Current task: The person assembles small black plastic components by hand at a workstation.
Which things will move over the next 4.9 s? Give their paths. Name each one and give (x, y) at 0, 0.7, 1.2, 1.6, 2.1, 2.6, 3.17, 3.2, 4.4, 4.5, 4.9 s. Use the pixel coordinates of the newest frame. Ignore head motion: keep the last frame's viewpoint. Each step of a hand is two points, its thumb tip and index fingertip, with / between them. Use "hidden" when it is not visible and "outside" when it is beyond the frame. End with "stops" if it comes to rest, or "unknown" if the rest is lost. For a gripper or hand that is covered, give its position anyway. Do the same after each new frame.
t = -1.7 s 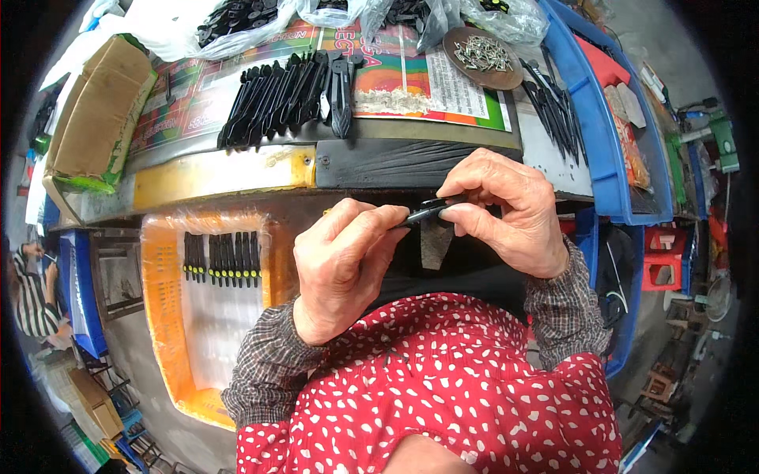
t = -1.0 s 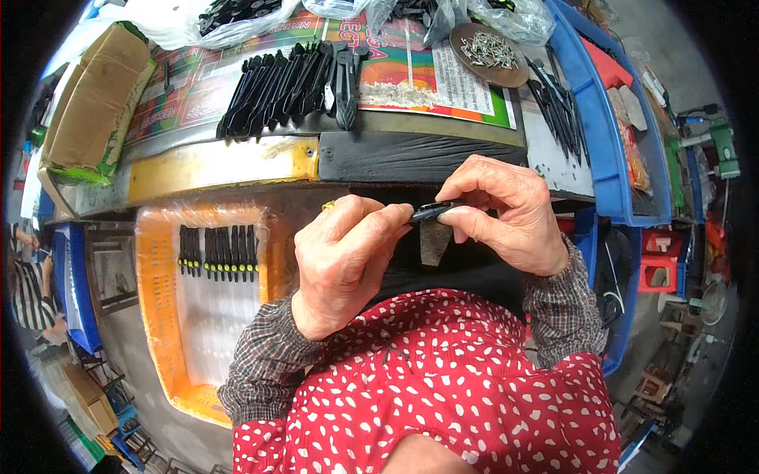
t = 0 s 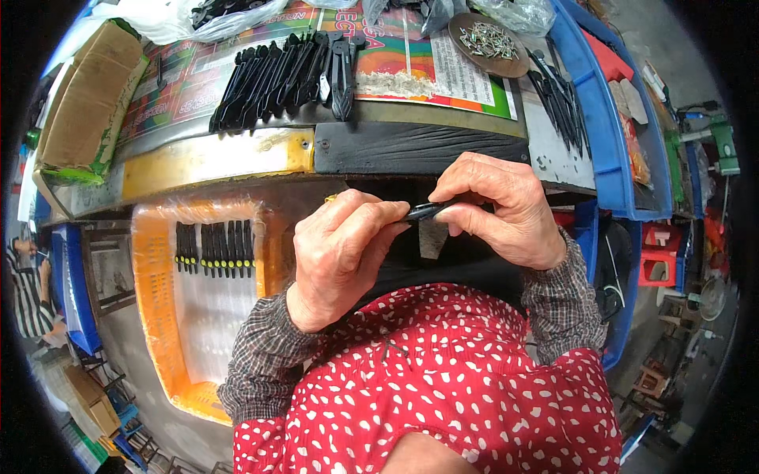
black plastic tong assembly: (416, 212) (418, 217) (415, 218) (413, 215) (411, 213) (410, 215) (307, 94) (302, 87) (256, 89) stops
left hand: (394, 227)/(401, 208) (400, 227)/(407, 212) (400, 228)/(402, 217) (402, 227)/(401, 217) (398, 224)/(403, 221) (396, 226)/(404, 222) (272, 115)/(286, 93) (268, 107)/(282, 85) (190, 81)/(200, 64) (162, 87)/(167, 74) (167, 69)/(156, 77)
right hand: (442, 216)/(440, 198) (444, 220)/(439, 206) (436, 219)/(431, 206) (428, 219)/(426, 208) (436, 199)/(427, 201) (431, 198)/(427, 206) (438, 197)/(433, 192) (438, 196)/(432, 190) (421, 2)/(423, 2) (420, 3)/(420, 0) outside

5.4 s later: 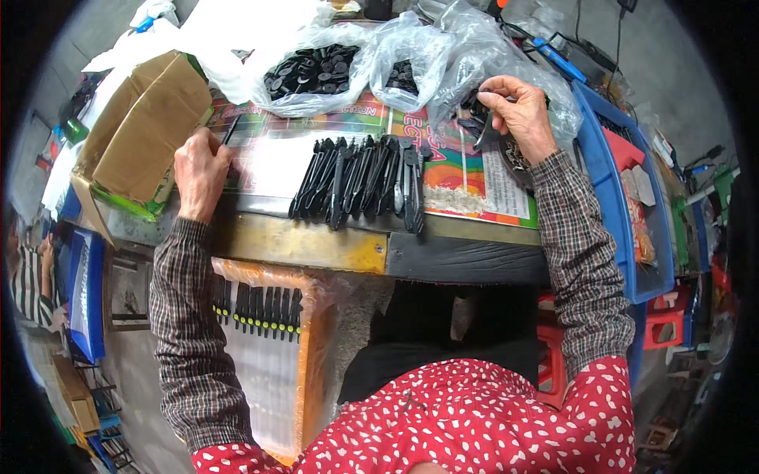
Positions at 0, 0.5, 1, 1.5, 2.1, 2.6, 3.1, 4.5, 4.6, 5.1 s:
slim pointed black plastic strip: (230, 130) (299, 159) (444, 251) (464, 274) (465, 301) (470, 307) (469, 309) (464, 316) (467, 315) (470, 319)
flat black plastic tong tip: (484, 128) (488, 139) (464, 268) (467, 299) (494, 290) (486, 299) (483, 305) (476, 311) (480, 311) (489, 317)
left hand: (222, 147)/(215, 149) (292, 184)/(293, 177) (439, 274)/(437, 265) (454, 295)/(453, 282) (453, 307)/(454, 296) (448, 314)/(460, 303) (449, 314)/(458, 306) (453, 317)/(461, 311) (455, 317)/(461, 310) (476, 327)/(478, 305)
right hand: (483, 95)/(480, 91) (502, 126)/(497, 126) (478, 272)/(479, 261) (474, 303)/(471, 290) (498, 298)/(499, 282) (491, 305)/(488, 295) (488, 308)/(486, 303) (477, 321)/(481, 306) (481, 324)/(485, 307) (504, 321)/(494, 320)

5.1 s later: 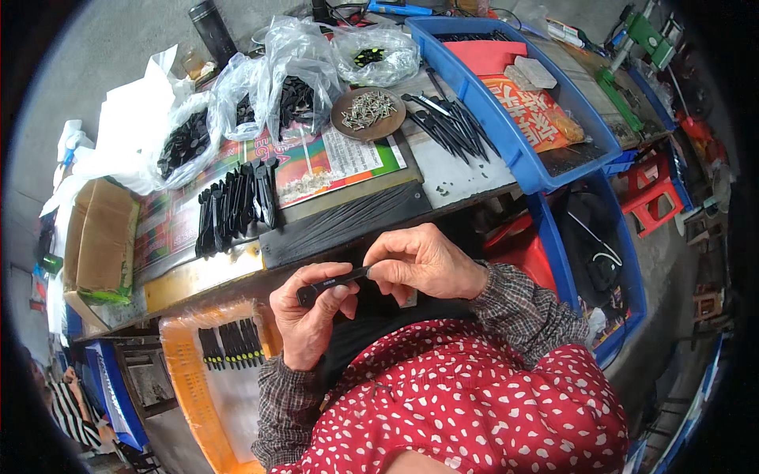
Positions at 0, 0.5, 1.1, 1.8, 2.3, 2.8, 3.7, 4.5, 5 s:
slim pointed black plastic strip: (333, 282) (327, 276) (321, 263) (219, 139) hidden hidden hidden (302, 151) (312, 196)
flat black plastic tong tip: (358, 274) (362, 297) hidden hidden hidden hidden hidden hidden hidden
black plastic arm with round head: (442, 104) (442, 104) (418, 97) (388, 104) (376, 115) (387, 130) (385, 115) (373, 159) (352, 198)
small black plastic insert: hidden hidden hidden hidden hidden hidden hidden (331, 161) (344, 200)
left hand: (346, 288)/(343, 268) (337, 276)/(337, 270) (331, 274)/(333, 267) (226, 147)/(223, 159) (237, 116)/(228, 120) (226, 118)/(220, 119) (236, 112)/(228, 110) (324, 161)/(325, 154) (336, 200)/(335, 193)
right hand: (373, 272)/(372, 275) (437, 104)/(442, 104) (438, 98)/(445, 93) (411, 131)/(414, 123) (396, 158)/(395, 148) (387, 169)/(386, 154) (390, 164)/(390, 148) (379, 202)/(377, 193) (366, 231)/(365, 220)

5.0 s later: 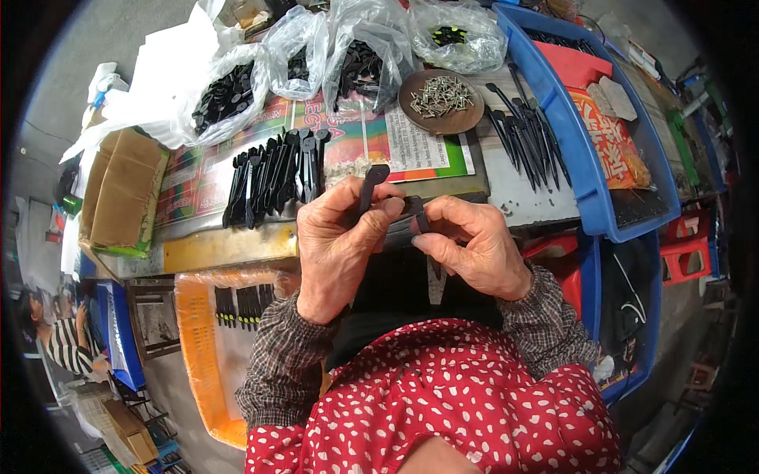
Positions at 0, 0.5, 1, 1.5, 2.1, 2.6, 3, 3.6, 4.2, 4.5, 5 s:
slim pointed black plastic strip: (368, 193) (371, 203) (373, 202) (375, 209) (376, 232) (402, 253) (400, 253) (398, 255) (406, 266) (401, 268) (390, 277)
black plastic arm with round head: (421, 222) (416, 232) (414, 241) (414, 251) (419, 253) (418, 259) (413, 263) (408, 265) hidden hidden hidden
small black plastic insert: (403, 206) (406, 219) (405, 226) (406, 237) (410, 232) hidden hidden hidden hidden hidden hidden
left hand: (395, 205)/(395, 195) (401, 217)/(399, 202) (400, 220)/(401, 207) (401, 229)/(399, 214) (379, 244)/(384, 235) (399, 265)/(400, 257) (399, 266)/(402, 260) (401, 266)/(405, 259) (410, 275)/(407, 270) (406, 279)/(399, 273) (397, 287)/(399, 281)
right hand: (420, 243)/(420, 229) (415, 254)/(416, 242) (413, 262)/(414, 250) (410, 271)/(412, 262) (414, 270)/(408, 239) (412, 277)/(404, 237) (408, 282)/(402, 236) (406, 274)/(399, 237) (411, 241)/(414, 256) (404, 263)/(409, 260) (396, 272)/(403, 270)

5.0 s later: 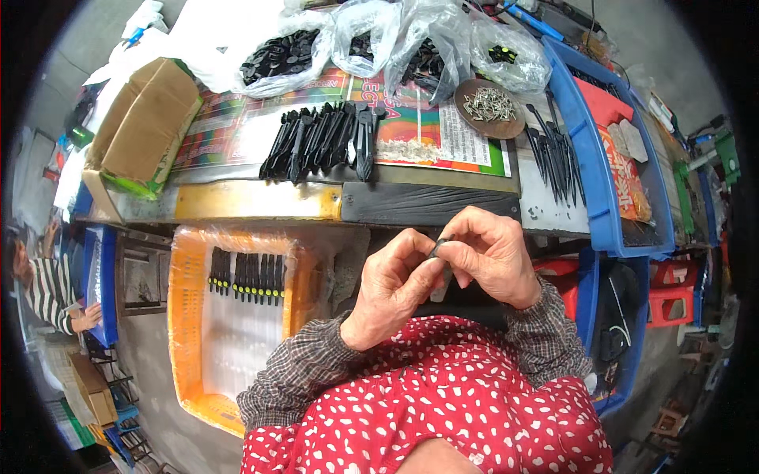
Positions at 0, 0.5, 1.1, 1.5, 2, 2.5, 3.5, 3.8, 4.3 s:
slim pointed black plastic strip: (433, 252) (382, 239) (339, 197) (342, 202) (335, 194) (368, 232) (435, 261) (431, 266) (436, 269)
black plastic disc with stem: hidden hidden hidden hidden (310, 47) (394, 195) (450, 247) (445, 255) (448, 261)
left hand: (439, 262)/(439, 259) (388, 249)/(392, 243) (338, 204)/(343, 200) (340, 212)/(344, 203) (334, 205)/(340, 199) (367, 241)/(375, 237) (434, 271)/(439, 263) (431, 279)/(432, 268) (431, 280)/(436, 269)
right hand: (442, 247)/(447, 247) (386, 232)/(398, 231) (308, 68)/(312, 62) (306, 62)/(303, 55) (311, 52)/(308, 43) (407, 189)/(400, 184) (459, 242)/(456, 241) (450, 255)/(451, 249) (453, 261)/(453, 256)

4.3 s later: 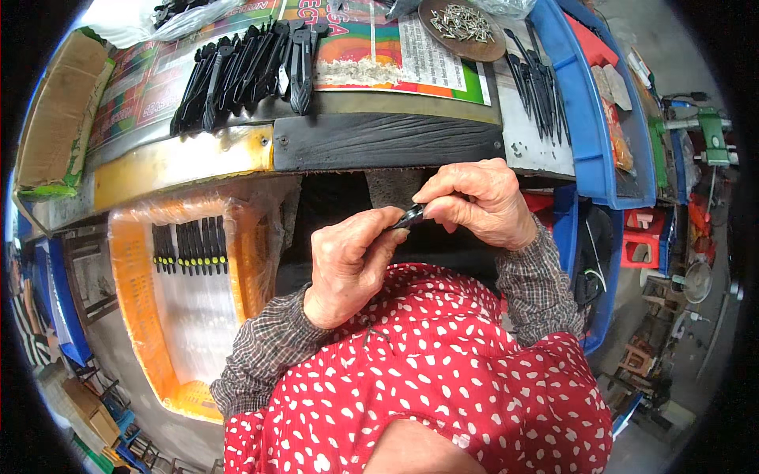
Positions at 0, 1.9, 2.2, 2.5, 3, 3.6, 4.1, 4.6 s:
slim pointed black plastic strip: (402, 220) (403, 241) (402, 239) (404, 230) (388, 191) (381, 187) (380, 190) (384, 195)
black plastic disc with stem: (417, 210) (415, 225) (415, 223) (423, 209) (408, 168) (399, 162) (393, 163) (399, 168)
small metal rivet: hidden hidden hidden hidden hidden hidden (441, 129) (395, 193)
left hand: (396, 233)/(401, 220) (401, 244)/(401, 247) (399, 242)/(403, 244) (404, 234)/(404, 235) (384, 202)/(382, 195) (377, 195)/(376, 193) (377, 201)/(378, 198) (384, 210)/(388, 202)
right hand: (424, 210)/(423, 203) (409, 219)/(407, 228) (407, 218)/(405, 227) (415, 214)/(410, 209) (474, 65)/(477, 44) (459, 60)/(466, 42) (451, 129)/(454, 122) (405, 203)/(410, 185)

